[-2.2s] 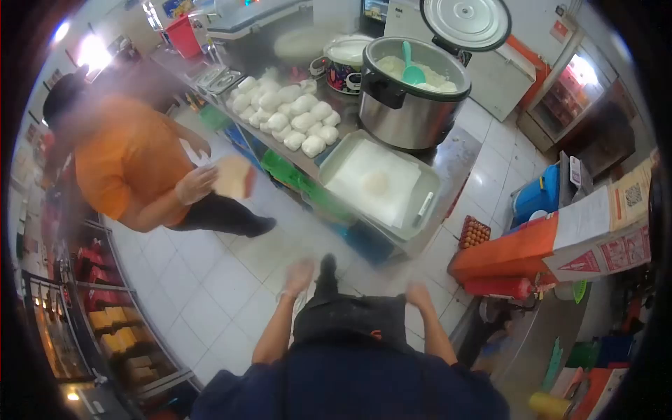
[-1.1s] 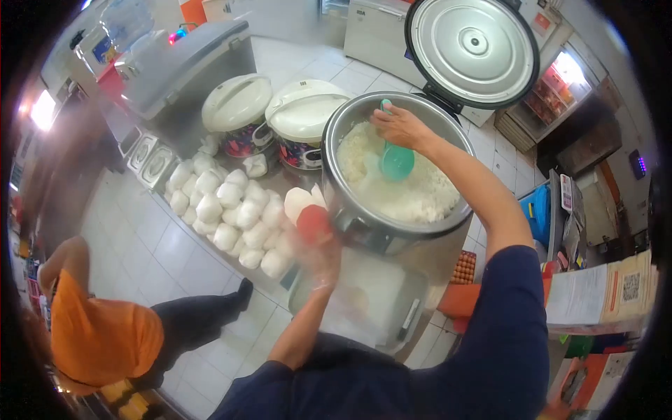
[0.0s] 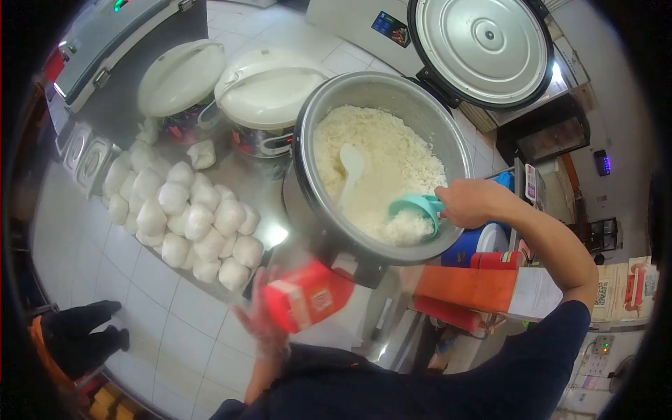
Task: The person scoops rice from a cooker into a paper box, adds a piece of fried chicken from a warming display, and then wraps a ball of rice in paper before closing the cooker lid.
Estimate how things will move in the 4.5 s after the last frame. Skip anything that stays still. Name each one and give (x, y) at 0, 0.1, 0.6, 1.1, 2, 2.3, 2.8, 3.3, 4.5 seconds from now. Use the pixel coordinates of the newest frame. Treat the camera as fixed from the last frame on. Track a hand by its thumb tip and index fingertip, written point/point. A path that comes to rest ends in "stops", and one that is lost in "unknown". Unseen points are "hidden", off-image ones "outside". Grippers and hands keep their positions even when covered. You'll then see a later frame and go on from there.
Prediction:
red paper food box: (308, 297) (348, 297) (391, 288) (348, 320) (311, 364) (298, 346) (275, 320) (249, 264) (276, 282)
teal plastic scoop: (417, 211) (415, 211) (405, 208) (401, 210) (375, 194) (385, 207) (405, 180) (435, 146) (459, 165)
left hand: (234, 305)/(264, 270) (255, 300)/(285, 269) (391, 286)/(404, 268) (342, 350)/(338, 299) (288, 347)/(306, 338) (259, 323)/(291, 313) (237, 316)/(268, 297) (197, 314)/(231, 255) (196, 293)/(225, 242)
right hand: (445, 215)/(452, 200) (445, 219)/(452, 204) (443, 212)/(448, 205) (434, 208)/(432, 201) (410, 194)/(409, 189) (419, 207)/(418, 199) (438, 203)/(428, 210) (448, 175)/(428, 184) (480, 237)/(455, 206)

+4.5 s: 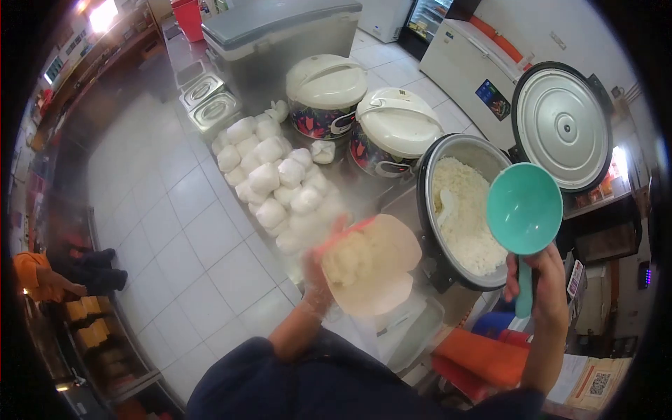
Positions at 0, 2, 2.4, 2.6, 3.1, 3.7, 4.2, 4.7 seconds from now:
red paper food box: (368, 265) hidden (416, 172) (490, 145) (509, 189) (408, 219) (405, 227) (375, 217)
teal plastic scoop: (524, 211) hidden (467, 231) (475, 229) (507, 231) (515, 195) (504, 197) (502, 202)

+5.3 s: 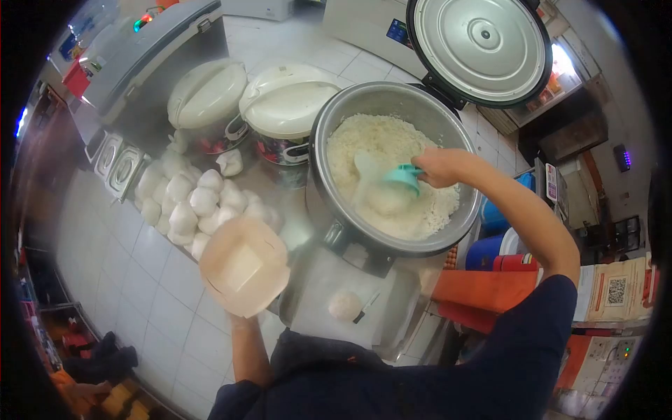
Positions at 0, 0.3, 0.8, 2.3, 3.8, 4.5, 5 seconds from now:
red paper food box: (245, 267) (257, 269) (266, 263) (303, 230) (280, 309) (247, 381) (208, 398)
teal plastic scoop: (402, 180) (411, 138) (410, 179) (448, 205) (402, 219) stops
white rice paddle: (364, 171) (364, 171) (364, 171) hidden (252, 351) (240, 408) hidden
left hand: (211, 262)/(226, 239) (218, 265)/(234, 243) (226, 264)/(241, 241) (249, 242)/(279, 216) (221, 304)/(250, 277) (197, 385)/(215, 351) (195, 415)/(194, 387)
right hand: (423, 179)/(423, 172) (434, 141)/(436, 132) (432, 178)/(432, 172) (508, 280)/(515, 190) (284, 401)/(258, 395) outside (390, 177)/(396, 156)

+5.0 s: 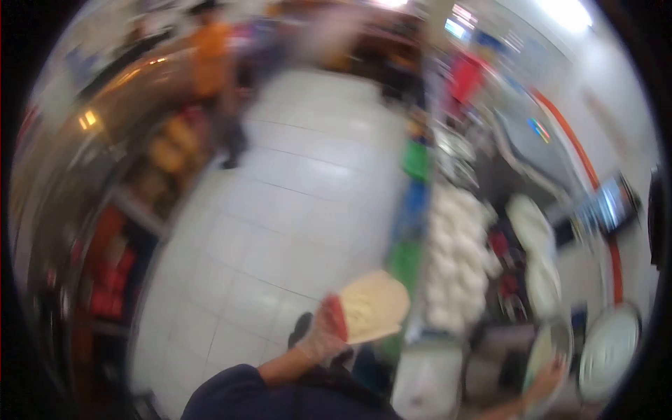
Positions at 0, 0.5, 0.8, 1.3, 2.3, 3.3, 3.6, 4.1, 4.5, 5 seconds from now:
red paper food box: (368, 308) (243, 225) (223, 169) (185, 127) (172, 92) stops
left hand: (333, 291)/(368, 290) (202, 217)/(235, 205) (190, 174)/(215, 163) (165, 136)/(179, 126) (136, 81)/(145, 75) (135, 68)/(138, 67) (142, 67)/(146, 66) (142, 151)/(145, 154) (141, 124)/(143, 128) (155, 65)/(151, 62)
right hand: (554, 359)/(561, 355) (451, 247)/(457, 243) (267, 193)/(269, 189) (181, 140)/(180, 128) (164, 100)/(174, 91) (187, 145)/(190, 141) (189, 139)/(194, 141) (212, 149)/(215, 150) (198, 146)/(204, 147) (198, 133)/(201, 134)

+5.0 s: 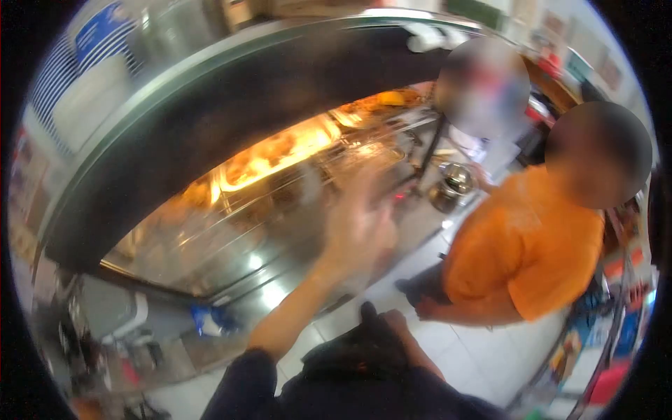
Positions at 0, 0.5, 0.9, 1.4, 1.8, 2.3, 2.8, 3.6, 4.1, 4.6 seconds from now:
piece of fried chicken: hidden hidden hidden hidden hidden (397, 156) (410, 176) (410, 189) hidden hidden
left hand: (384, 207)/(372, 170) (338, 85)/(316, 72) (305, 84)/(283, 79) (312, 86)/(291, 82) (321, 100)/(305, 99) (395, 158)/(387, 151) (407, 177)/(404, 169) (413, 193)/(408, 179) (381, 148)/(373, 141) (327, 133)/(315, 130)
right hand: (382, 318)/(384, 316) (368, 295)/(367, 291) (379, 283)/(378, 281) (382, 286)/(381, 284) (386, 285)/(385, 284) stops

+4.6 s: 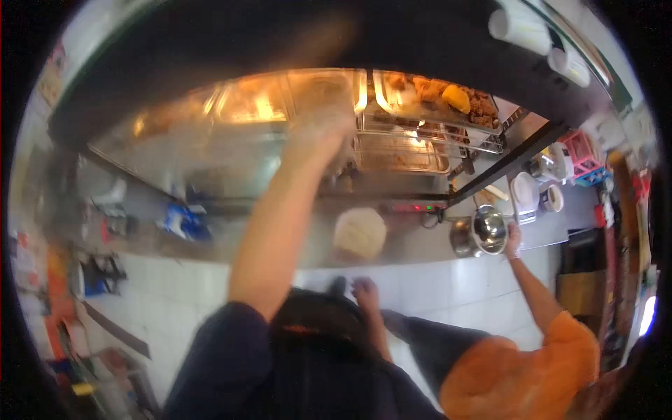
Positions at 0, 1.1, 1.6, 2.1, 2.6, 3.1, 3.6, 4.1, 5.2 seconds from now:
piece of fried chicken: hidden (378, 232) (354, 236) (317, 244) (336, 237) (333, 262) (265, 360) hidden hidden
left hand: (346, 100)/(339, 89) (376, 215)/(390, 217) (350, 234)/(360, 238) (340, 248)/(348, 245) (336, 245)/(347, 235) (331, 244)/(343, 240) (238, 341)/(265, 321) (226, 401)/(233, 402) (315, 266)/(330, 224)
right hand: (357, 281)/(355, 280) (375, 281)/(373, 280) (371, 287)/(370, 286) (365, 284)/(363, 283) (365, 285)/(363, 285) (365, 284)/(363, 284) (367, 283)/(365, 282) (366, 284)/(364, 284) (361, 285)/(360, 284)

